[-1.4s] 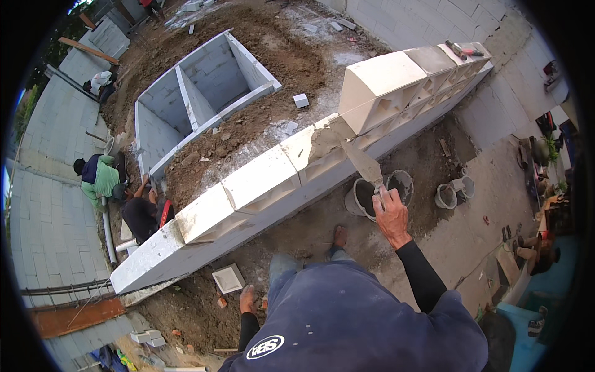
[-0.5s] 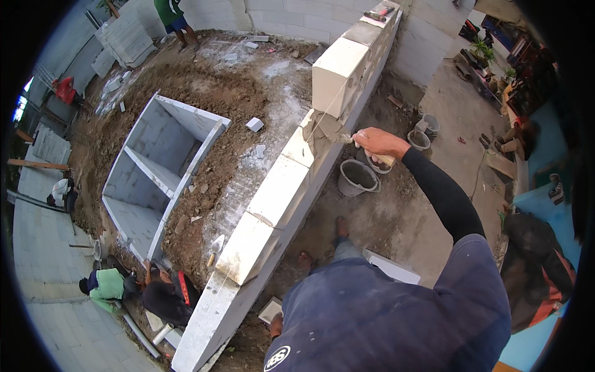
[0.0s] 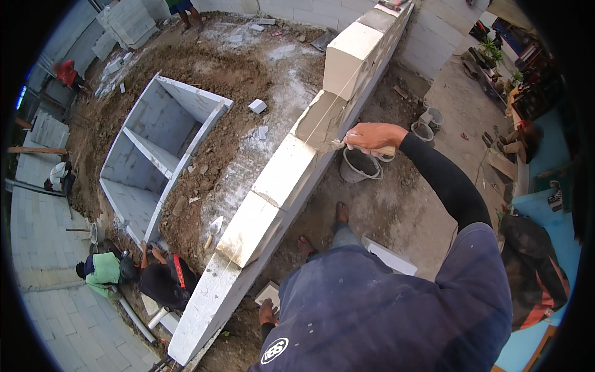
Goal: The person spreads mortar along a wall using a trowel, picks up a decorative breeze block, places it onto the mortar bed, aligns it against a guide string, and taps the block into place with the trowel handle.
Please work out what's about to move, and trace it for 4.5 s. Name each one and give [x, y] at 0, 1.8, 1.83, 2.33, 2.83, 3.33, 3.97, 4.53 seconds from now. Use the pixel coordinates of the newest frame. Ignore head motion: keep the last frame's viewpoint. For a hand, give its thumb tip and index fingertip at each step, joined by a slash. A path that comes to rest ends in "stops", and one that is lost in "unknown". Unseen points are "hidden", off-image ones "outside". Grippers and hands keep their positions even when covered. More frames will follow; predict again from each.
pointed steel trowel with wooden handle: [335, 144] [346, 111] [343, 110] [324, 158] [352, 158] [346, 118] [324, 150] [340, 125]
right hand: [349, 140]/[357, 150] [359, 114]/[365, 126] [355, 112]/[362, 125] [340, 153]/[350, 164] [371, 165]/[377, 166] [349, 121]/[360, 125] [333, 150]/[344, 161] [351, 136]/[353, 147]

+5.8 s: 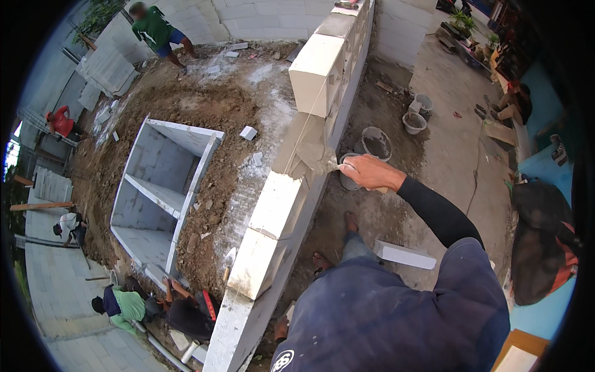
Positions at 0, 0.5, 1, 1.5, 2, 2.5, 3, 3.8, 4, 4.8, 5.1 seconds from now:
pointed steel trowel with wooden handle: [325, 162] [324, 154] [363, 184] [421, 172] [385, 151] [388, 157] [375, 161] [395, 129] [397, 122] [370, 149] [357, 141]
left hand: [286, 319]/[284, 314] [295, 316]/[294, 312] [295, 310]/[293, 308] [331, 224]/[323, 227] [361, 150]/[353, 151] [378, 156]/[375, 153] [368, 152]/[360, 149] [322, 275]/[317, 282] [321, 286]/[317, 295] [305, 292]/[304, 294] [308, 299]/[308, 301]
right hand: [339, 166]/[350, 174] [330, 151]/[344, 161] [387, 194]/[393, 198] [421, 175]/[424, 174] [389, 149]/[389, 149] [387, 165]/[389, 163] [381, 165]/[381, 168] [401, 140]/[402, 144] [402, 138]/[403, 143] [381, 172]/[384, 170] [369, 164]/[375, 160]

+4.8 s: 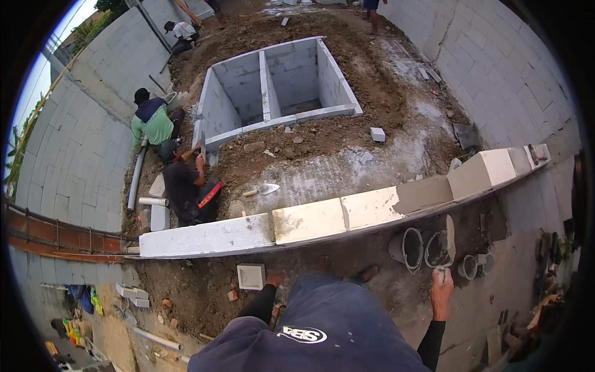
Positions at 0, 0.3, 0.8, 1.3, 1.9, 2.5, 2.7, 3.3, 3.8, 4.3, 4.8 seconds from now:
pointed steel trowel with wooden handle: [450, 249] [450, 235] [463, 199] [471, 203] [468, 214] [463, 223] [461, 208] [464, 212] [463, 211] [463, 218] [476, 193]
left hand: [289, 275]/[286, 275] [283, 281]/[280, 281] [289, 281]/[287, 285] [286, 281]/[286, 282] [277, 279]/[276, 280] [283, 285]/[283, 286] [283, 288]/[283, 287] [283, 282]/[280, 280] [282, 278]/[278, 278] [287, 285]/[286, 283] [277, 273]/[276, 277]
right hand: [438, 270]/[440, 271] [439, 257]/[443, 259] [460, 224]/[460, 233] [461, 226]/[465, 229] [456, 234]/[456, 234] [451, 248]/[455, 253] [453, 228]/[459, 234] [451, 231]/[452, 234] [450, 229]/[452, 232] [451, 236]/[452, 240] [469, 213]/[472, 218]

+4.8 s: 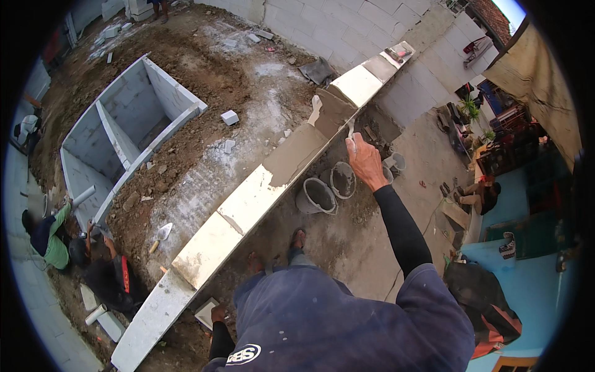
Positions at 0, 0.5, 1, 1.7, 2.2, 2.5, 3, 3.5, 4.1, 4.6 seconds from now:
pointed steel trowel with wooden handle: [349, 122] [351, 162] [352, 159] [360, 142] [338, 141] [334, 130] [386, 153] [350, 98] [328, 79] [414, 123]
left hand: [221, 300]/[224, 304] [228, 309]/[228, 310] [227, 304]/[224, 299] [232, 301]/[233, 302] [232, 307]/[228, 300] [235, 307]/[232, 302] [237, 307]/[238, 305] [251, 307]/[254, 307] [258, 324]/[261, 327] [233, 307]/[231, 303]
right hand: [351, 144]/[356, 146] [357, 187]/[364, 182] [352, 181]/[359, 174] [354, 170]/[364, 162] [339, 167]/[347, 162] [338, 152]/[346, 150] [393, 180]/[391, 181] [367, 81]/[372, 77] [331, 60]/[336, 58] [415, 154]/[423, 160]

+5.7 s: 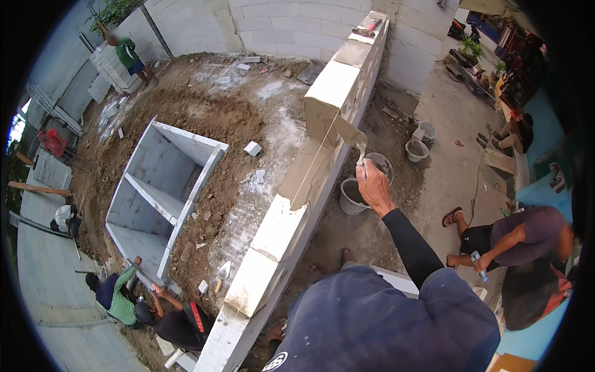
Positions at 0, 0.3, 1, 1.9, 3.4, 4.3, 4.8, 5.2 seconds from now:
pointed steel trowel with wooden handle: [356, 139] [338, 130] [349, 150] [342, 178] [387, 178] [384, 176] hidden hidden
left hand: [286, 321]/[284, 319] [281, 319]/[279, 314] [259, 322]/[260, 323] [270, 334]/[272, 334] unknown
right hand: [357, 167]/[362, 164] [342, 154]/[348, 152] [352, 178]/[358, 177] [353, 195]/[347, 204] [382, 189]/[380, 196] [385, 292]/[381, 282] [411, 193]/[410, 195] [364, 192]/[365, 188]

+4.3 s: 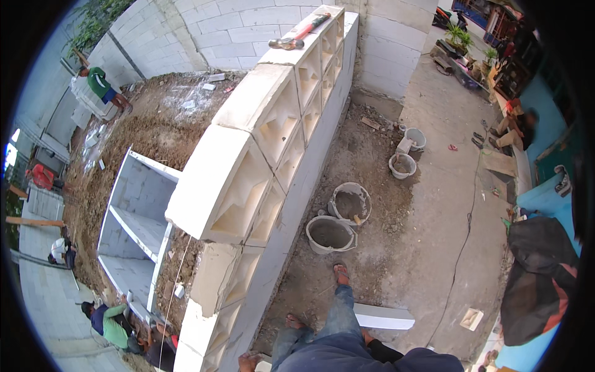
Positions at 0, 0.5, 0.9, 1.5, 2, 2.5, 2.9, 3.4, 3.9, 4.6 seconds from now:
cream decorative breeze block: [263, 365] [263, 365] [263, 365] [263, 365] [271, 362] outside outside outside [262, 369] [172, 324]
left hand: [258, 358]/[257, 356] [332, 362]/[342, 361] [386, 335]/[390, 334] outside outside/[308, 370] outside/[310, 366] outside outside outside/[246, 357] [195, 347]/[153, 312]
right hand: [357, 344]/[352, 332] [379, 246]/[380, 245] [317, 256]/[321, 247] [271, 358]/[272, 351] [267, 353]/[263, 348] [269, 367]/[258, 367] outside outside [280, 349]/[284, 332] [195, 280]/[197, 260]

